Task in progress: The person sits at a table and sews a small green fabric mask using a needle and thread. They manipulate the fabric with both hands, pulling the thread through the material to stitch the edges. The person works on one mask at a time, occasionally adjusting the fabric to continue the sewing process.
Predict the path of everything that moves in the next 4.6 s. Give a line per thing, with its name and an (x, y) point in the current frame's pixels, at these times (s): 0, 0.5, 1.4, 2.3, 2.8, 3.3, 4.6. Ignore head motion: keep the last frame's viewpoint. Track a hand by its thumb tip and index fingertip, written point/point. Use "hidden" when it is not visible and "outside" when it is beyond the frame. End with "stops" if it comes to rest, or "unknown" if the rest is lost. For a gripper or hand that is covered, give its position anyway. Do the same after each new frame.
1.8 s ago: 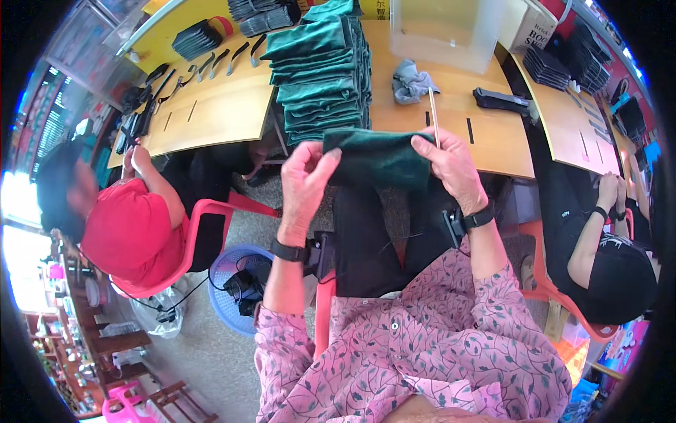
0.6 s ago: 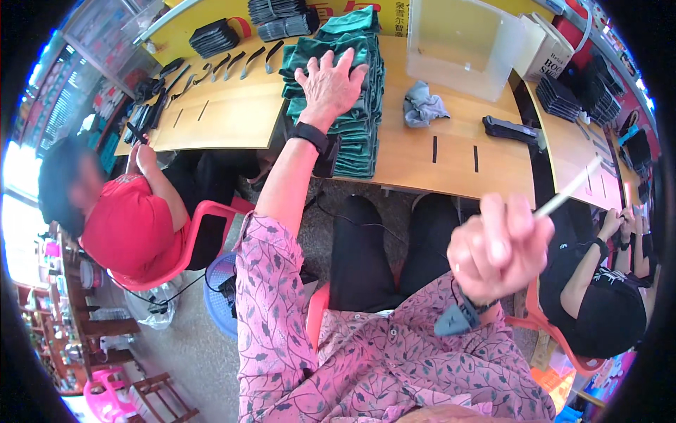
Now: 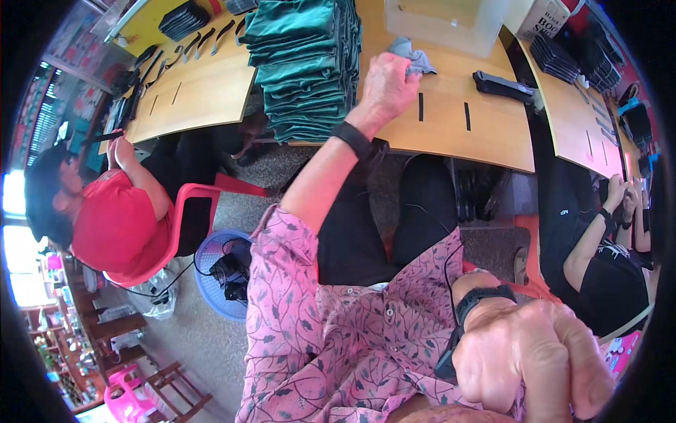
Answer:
thin wooden stick: (625, 327) (632, 269) (481, 153) (446, 164) (455, 183) (456, 190) (483, 193)
light blue-green fabric pouch: (405, 57) (405, 66) (389, 90) (389, 195) (387, 218) (376, 222) (407, 216)
light blue-gray fabric pouch: (421, 63) (423, 73) (410, 105) (402, 106) stops
left hand: (417, 77)/(408, 64) (418, 97)/(412, 73) (391, 105)/(391, 99) (380, 187)/(377, 159) (391, 194)/(393, 192) (386, 195)/(384, 172) (404, 217)/(398, 211)

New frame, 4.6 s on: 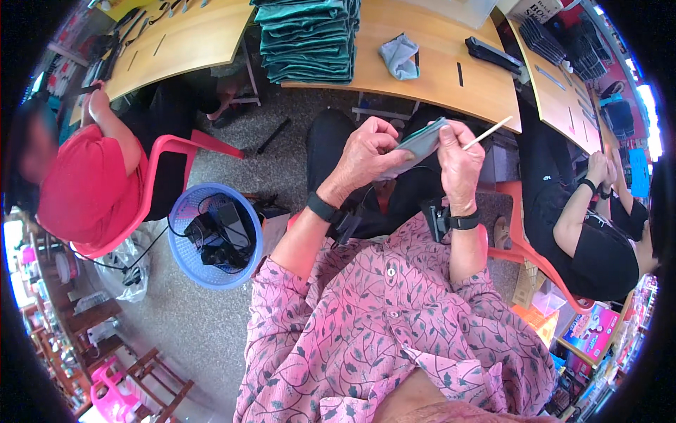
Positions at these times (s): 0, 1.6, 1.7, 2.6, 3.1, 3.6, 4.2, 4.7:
thin wooden stick: (485, 134) (480, 122) (473, 123) (450, 127) (461, 129) (455, 128) (452, 129) (445, 129)
light blue-green fabric pouch: (416, 146) (432, 155) (432, 157) (394, 141) (398, 131) (409, 147) (402, 156) (395, 145)
left hand: (403, 159)/(396, 154) (398, 148)/(391, 109) (405, 158)/(399, 111) (375, 116)/(385, 112) (401, 138)/(396, 114) (407, 147)/(410, 128) (413, 149)/(406, 144) (416, 156)/(399, 149)
right hand: (445, 128)/(438, 126) (446, 131)/(440, 135) (439, 133)/(434, 137) (415, 140)/(412, 146) (426, 134)/(427, 133) (424, 137)/(420, 140) (422, 136)/(417, 140) (411, 141)/(411, 144)

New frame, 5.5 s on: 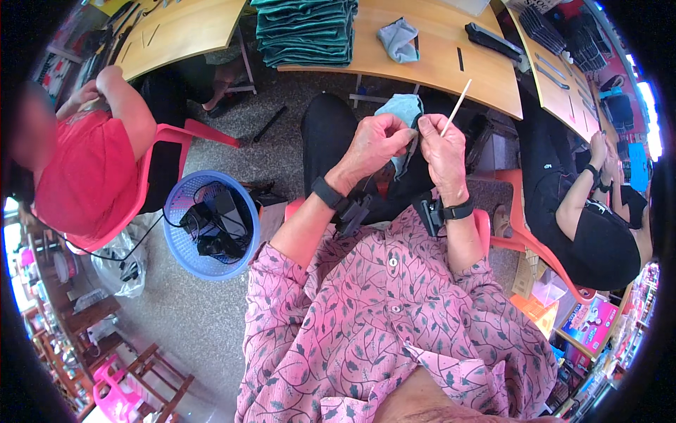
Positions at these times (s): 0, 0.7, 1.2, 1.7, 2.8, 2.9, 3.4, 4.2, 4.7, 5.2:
thin wooden stick: (454, 111) (431, 118) (445, 109) (452, 111) (465, 116) (464, 115) (456, 116) (421, 100) (416, 112) (421, 108)
light blue-green fabric pouch: (404, 122) (391, 117) (396, 133) (405, 119) (400, 115) (401, 115) (401, 115) (383, 111) (389, 111) (393, 121)
left hand: (413, 132)/(408, 138) (401, 120)/(400, 127) (401, 119)/(401, 126) (413, 135)/(403, 135) (407, 132)/(404, 134) (409, 130)/(405, 132) (405, 130)/(401, 131) (387, 111)/(388, 119) (394, 118)/(393, 123) (395, 118)/(395, 124)
right hand: (424, 119)/(421, 123) (404, 130)/(409, 128) (414, 128)/(411, 129) (419, 124)/(418, 122) (421, 125)/(427, 115) (420, 125)/(427, 116) (415, 129)/(422, 118) (420, 121)/(410, 126) (400, 133)/(402, 133) (407, 132)/(404, 133)

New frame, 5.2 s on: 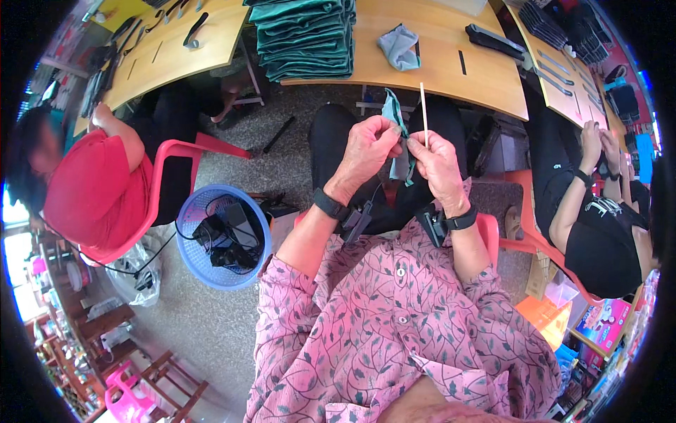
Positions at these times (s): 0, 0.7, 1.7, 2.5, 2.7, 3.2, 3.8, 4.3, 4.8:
thin wooden stick: (425, 116) (397, 134) (417, 139) hidden hidden hidden hidden hidden hidden
light blue-green fabric pouch: (397, 131) (370, 119) (408, 111) (404, 124) (398, 122) (397, 131) (410, 124) (412, 125) (394, 146)
left hand: (398, 128)/(399, 133) (372, 110)/(375, 117) (408, 141)/(404, 135) (402, 124)/(397, 105) (397, 122)/(395, 108) (387, 114)/(398, 119) (405, 129)/(408, 128) (416, 158)/(407, 128) (398, 137)/(386, 114)
right hand: (412, 141)/(409, 143) (421, 157)/(407, 136) (421, 147)/(418, 132) (422, 141)/(417, 133) (421, 141)/(416, 143) (413, 145)/(410, 144) (433, 136)/(428, 141) (434, 132)/(429, 137) (414, 147)/(414, 152)

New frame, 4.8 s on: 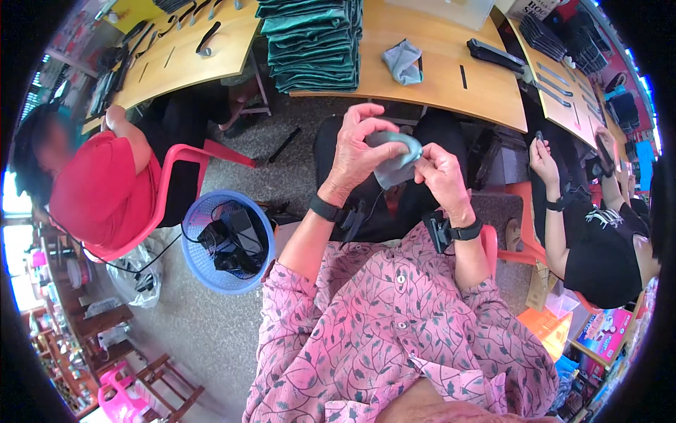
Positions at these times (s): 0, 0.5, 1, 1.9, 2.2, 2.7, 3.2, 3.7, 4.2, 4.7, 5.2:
thin wooden stick: hidden hidden hidden hidden hidden hidden (410, 153) (458, 97) (432, 70) (431, 77) (431, 77)
light blue-green fabric pouch: (396, 157) (384, 158) (393, 139) (390, 130) (388, 128) (389, 136) (386, 127) (368, 130) (384, 138) (383, 130) (399, 134)
left hand: (400, 148)/(389, 126) (380, 122)/(374, 122) (391, 135)/(392, 121) (412, 150)/(401, 151) (410, 149)/(403, 156) (402, 159)/(393, 158) (398, 145)/(393, 143) (373, 133)/(372, 133) (384, 136)/(383, 137) (395, 141)/(392, 141) (389, 145)/(386, 136)
right hand: (415, 158)/(415, 163) (413, 166)/(415, 172) (425, 151)/(421, 156) (417, 157)/(409, 151) (415, 158)/(407, 149) (417, 157)/(410, 153) (413, 155)/(409, 150) (464, 122)/(462, 110) (441, 86)/(438, 74) (400, 138)/(401, 139) (402, 149)/(406, 152)

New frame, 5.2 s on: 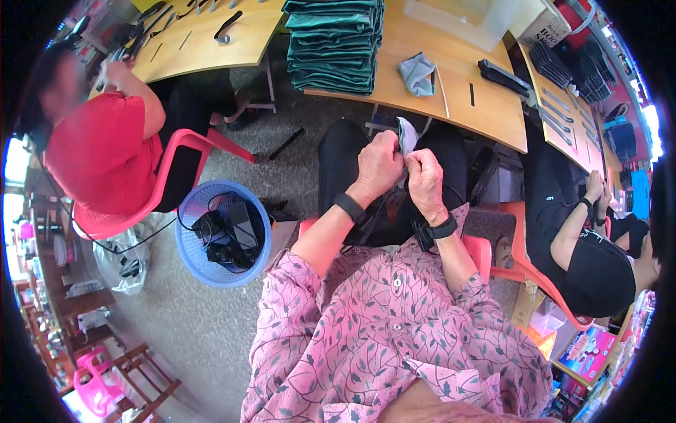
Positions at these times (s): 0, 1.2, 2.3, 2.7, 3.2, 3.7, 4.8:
light blue-green fabric pouch: (406, 142) (400, 151) (399, 161) (391, 146) (408, 165) (415, 173) (406, 158)
left hand: (395, 152)/(393, 143) (401, 154)/(394, 144) (414, 165)/(418, 160) (400, 149)/(403, 139) (409, 159)/(416, 151) (419, 167)/(427, 147) (402, 138)/(409, 119)
right hand: (408, 157)/(412, 160) (410, 157)/(415, 156) (423, 148)/(423, 150) (411, 154)/(417, 153) (422, 149)/(418, 152) (422, 152)/(416, 150) (411, 162)/(411, 161)

